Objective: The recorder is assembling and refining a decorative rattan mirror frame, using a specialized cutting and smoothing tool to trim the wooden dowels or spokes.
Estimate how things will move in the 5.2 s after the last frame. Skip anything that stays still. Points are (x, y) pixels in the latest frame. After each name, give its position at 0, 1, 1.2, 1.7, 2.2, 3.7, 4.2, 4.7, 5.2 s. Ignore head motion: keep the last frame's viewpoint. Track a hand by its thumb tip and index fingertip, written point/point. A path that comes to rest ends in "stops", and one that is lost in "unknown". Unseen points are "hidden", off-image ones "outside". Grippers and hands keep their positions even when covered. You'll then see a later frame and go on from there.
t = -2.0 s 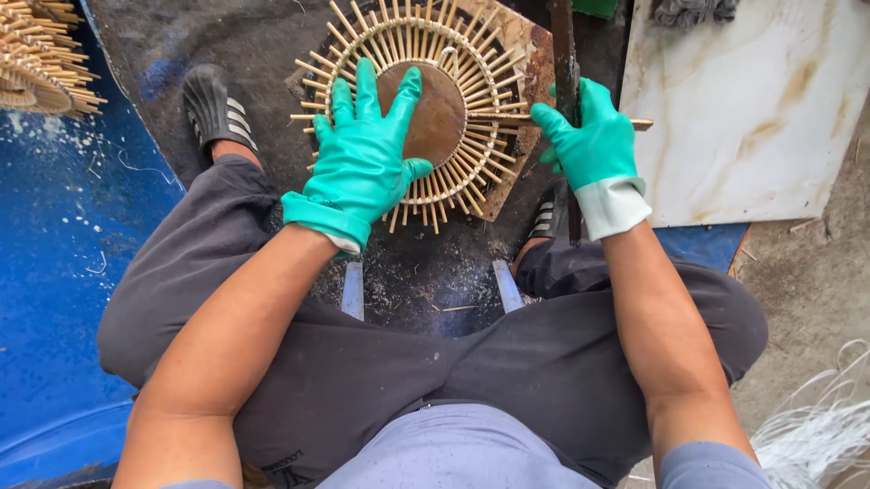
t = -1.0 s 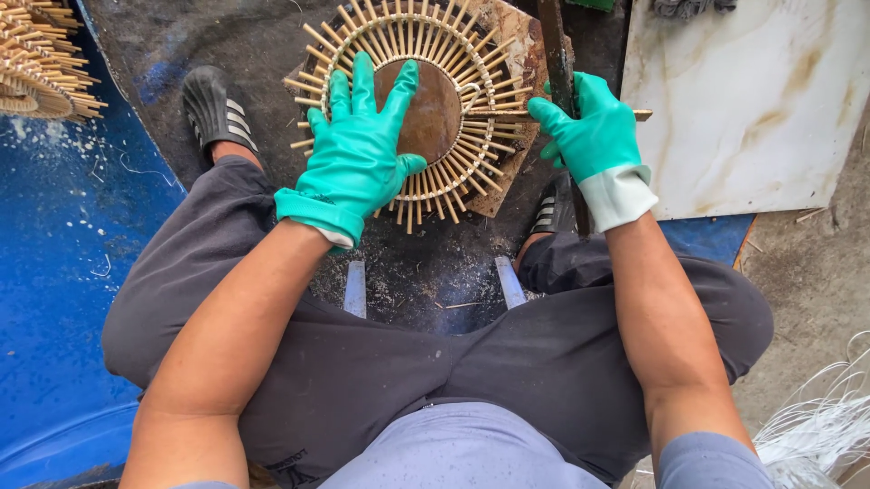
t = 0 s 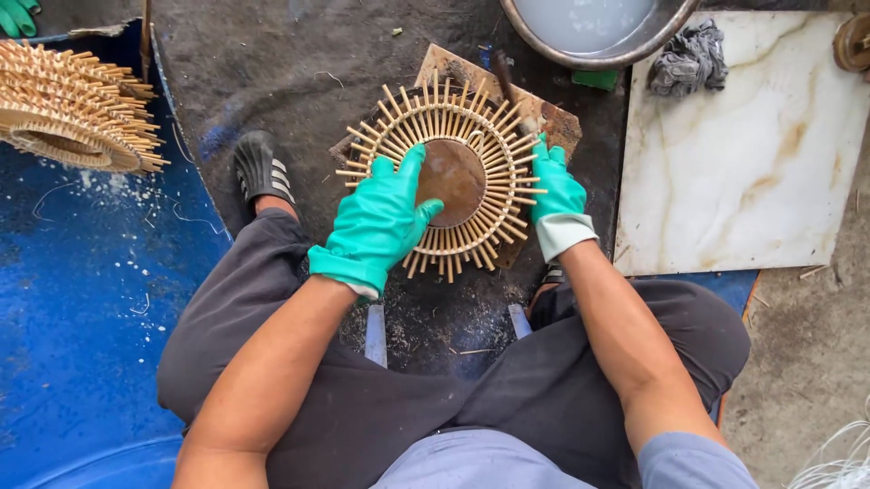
rattan sunburst mirror frame: (442, 179) (441, 190) (439, 179) (443, 165) (442, 168) (430, 180) (433, 172) (432, 171) (465, 210)
long dark metal blade: (523, 120) hidden hidden hidden hidden (516, 123) (525, 123) (535, 124) (523, 141)
short flat wooden stick: hidden hidden (543, 191) (543, 191) (543, 191) hidden hidden hidden (495, 203)
left hand: (434, 205)/(412, 146) (438, 179)/(382, 132) (402, 161)/(371, 134) (381, 148)/(361, 144) (372, 153)/(355, 154) (424, 208)/(400, 139) (419, 205)/(387, 163) (406, 195)/(370, 161) (464, 132)/(462, 112)
right hand: (537, 159)/(555, 136) (460, 110)/(502, 112) (508, 85)/(537, 104) (503, 135)/(531, 148) (525, 109)/(541, 135) (532, 171)/(554, 124) (546, 175)/(550, 131) (551, 152)/(551, 146) (546, 210)/(550, 190)

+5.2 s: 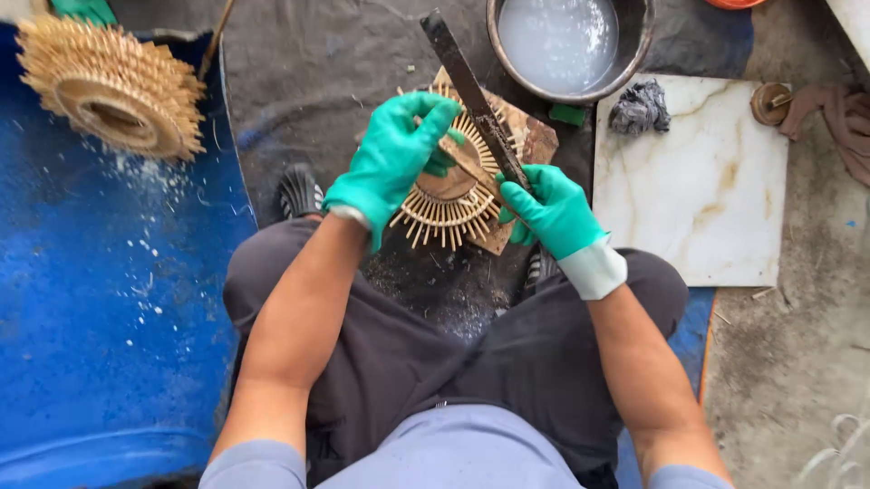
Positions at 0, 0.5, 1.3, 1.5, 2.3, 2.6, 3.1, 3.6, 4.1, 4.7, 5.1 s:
rattan sunburst mirror frame: (449, 170) (449, 170) (418, 169) (418, 171) (416, 172) (414, 171) (419, 176) (417, 173) (419, 176) (418, 170) (415, 163)
long dark metal blade: (492, 136) (656, 157) (549, 149) (535, 150) (518, 252) (512, 254) (531, 268) (505, 287) (570, 186) (543, 168) (550, 155)
short flat wooden stick: (469, 170) (492, 164) (532, 164) (522, 167) (497, 255) (491, 254) (512, 272) (487, 281) (532, 209) (517, 188) (528, 177)
left hand: (447, 115)/(446, 109) (453, 132)/(460, 108) (430, 214)/(427, 145) (429, 215)/(435, 146) (431, 214)/(432, 148) (431, 214)/(433, 148) (433, 211)/(423, 145) (438, 207)/(417, 140) (428, 209)/(427, 146) (421, 213)/(436, 156) (438, 202)/(417, 135)
right hand: (510, 187)/(514, 179) (571, 157)/(561, 133) (535, 165)/(545, 163) (525, 165)/(536, 163) (520, 249)/(501, 250) (515, 249)/(495, 252) (533, 265)/(512, 264) (507, 278)/(481, 281) (546, 208)/(551, 205) (525, 189)/(537, 180) (533, 173)/(548, 162)

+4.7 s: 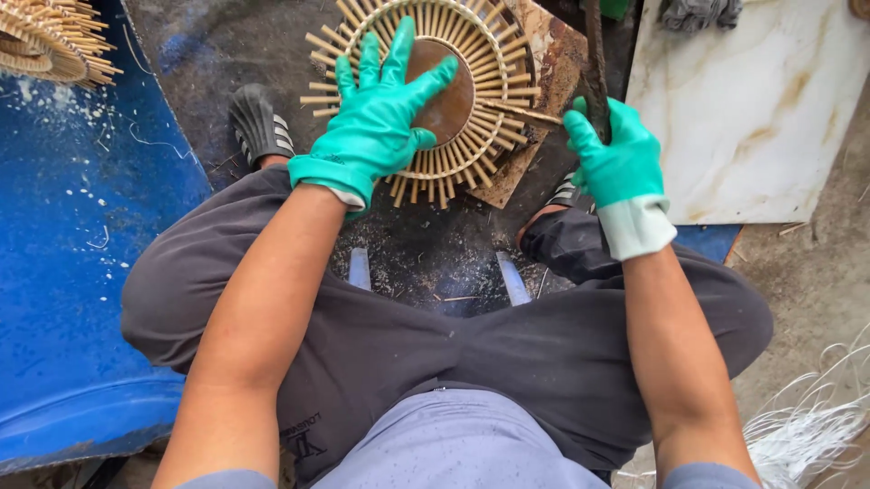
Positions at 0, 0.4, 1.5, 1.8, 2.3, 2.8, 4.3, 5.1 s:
long dark metal blade: (597, 88) (608, 67) (590, 72) (591, 76) (589, 79) (588, 80) (610, 73) (692, 160)
short flat wooden stick: (557, 120) (574, 100) (556, 102) (558, 111) (560, 113) (560, 112) (563, 103) (519, 141)
left hand: (428, 146)/(449, 67) (450, 133)/(421, 35) (446, 130)/(440, 35) (436, 136)/(442, 45) (448, 130)/(433, 27) (448, 143)/(450, 48) (442, 155)/(447, 58) (449, 157)/(446, 55)
right hand: (569, 120)/(585, 104) (581, 93)/(603, 75) (567, 96)/(585, 81) (568, 102)/(583, 86) (568, 110)/(582, 95) (570, 108)/(579, 97) (572, 100)/(586, 109) (552, 125)/(548, 114)

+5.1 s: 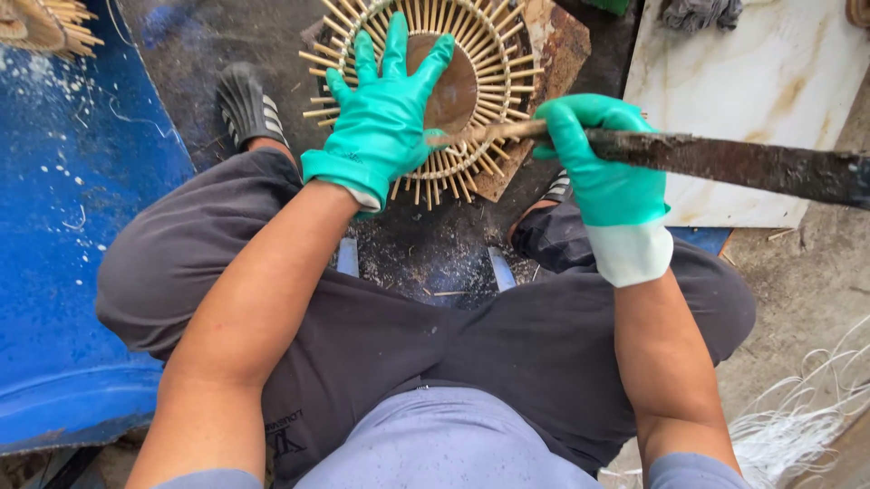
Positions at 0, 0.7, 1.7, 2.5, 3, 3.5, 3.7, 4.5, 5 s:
long dark metal blade: (700, 158) (703, 159) (624, 66) (700, 132) (715, 108) (630, 58) (627, 63) (708, 58) (667, 36)
short flat wooden stick: (523, 130) (520, 129) (557, 100) (516, 114) (528, 102) (558, 92) (558, 103) (544, 64) (585, 74)
left hand: (447, 145)/(448, 37) (445, 145)/(452, 41) (443, 137)/(452, 32) (436, 137)/(459, 38) (437, 137)/(460, 49) (408, 134)/(469, 66) (411, 133)/(469, 68) (437, 135)/(470, 59) (450, 139)/(456, 47)
right hand: (558, 116)/(554, 103) (555, 119)/(548, 112) (568, 91)/(590, 101) (552, 103)/(556, 91) (570, 85)/(574, 75) (570, 84)/(589, 93) (570, 92)/(588, 100) (584, 50)/(588, 42) (599, 62)/(618, 70)

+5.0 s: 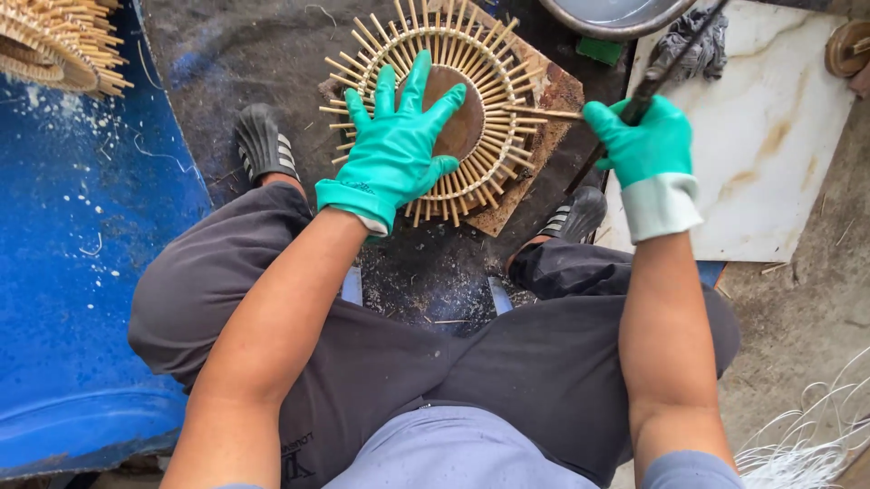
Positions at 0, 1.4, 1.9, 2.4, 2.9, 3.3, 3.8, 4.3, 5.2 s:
rattan sunburst mirror frame: (435, 113) (439, 110) (440, 115) (446, 119) (449, 115) (437, 124) (442, 120) (433, 126) (435, 131)
long dark metal blade: (650, 84) (672, 117) (712, 134) (666, 100) (624, 102) (645, 95) (614, 90) (627, 88) (614, 98)
short flat wooden stick: (578, 115) (536, 121) (548, 122) (595, 118) (579, 129) (582, 121) (571, 120) (570, 118) (562, 128)
left hand: (454, 171)/(461, 89) (450, 162)/(460, 85) (444, 166)/(464, 93) (454, 170)/(455, 83) (444, 169)/(471, 86) (450, 180)/(450, 93) (447, 184)/(468, 92) stops
right hand: (590, 106)/(607, 112) (568, 114)/(567, 111) (581, 111)/(586, 101) (607, 110)/(615, 117) (578, 120)/(595, 127) (591, 112)/(604, 124) (569, 113)/(593, 116) (575, 108)/(592, 117) (572, 119)/(592, 124)

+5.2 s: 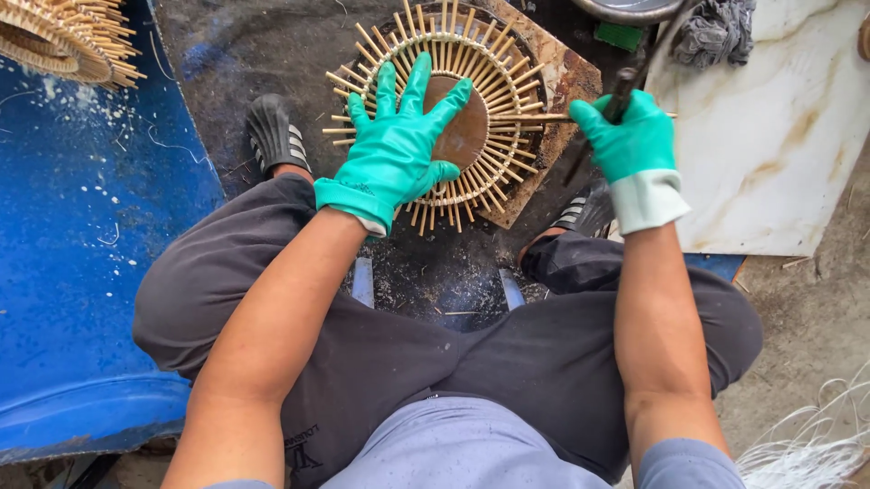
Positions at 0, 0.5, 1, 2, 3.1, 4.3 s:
rattan sunburst mirror frame: (439, 121) (433, 118) (437, 124) (479, 154) (437, 126) (429, 106)
long dark metal blade: (625, 84) (545, 250) (606, 172) (543, 135) (693, 212) (565, 253)
short flat wooden stick: (571, 117) (508, 243) (601, 119) hidden (564, 161) (564, 161)
left hand: (454, 179)/(466, 85) (458, 175)/(457, 78) (444, 151)/(431, 65) (386, 137)/(408, 135) (455, 115)/(447, 96) (447, 141)/(466, 100)
right hand: (581, 107)/(602, 112) (530, 227)/(516, 203) (614, 139)/(582, 137) (529, 142)/(526, 143) (722, 195)/(674, 178) (575, 232)/(564, 200)

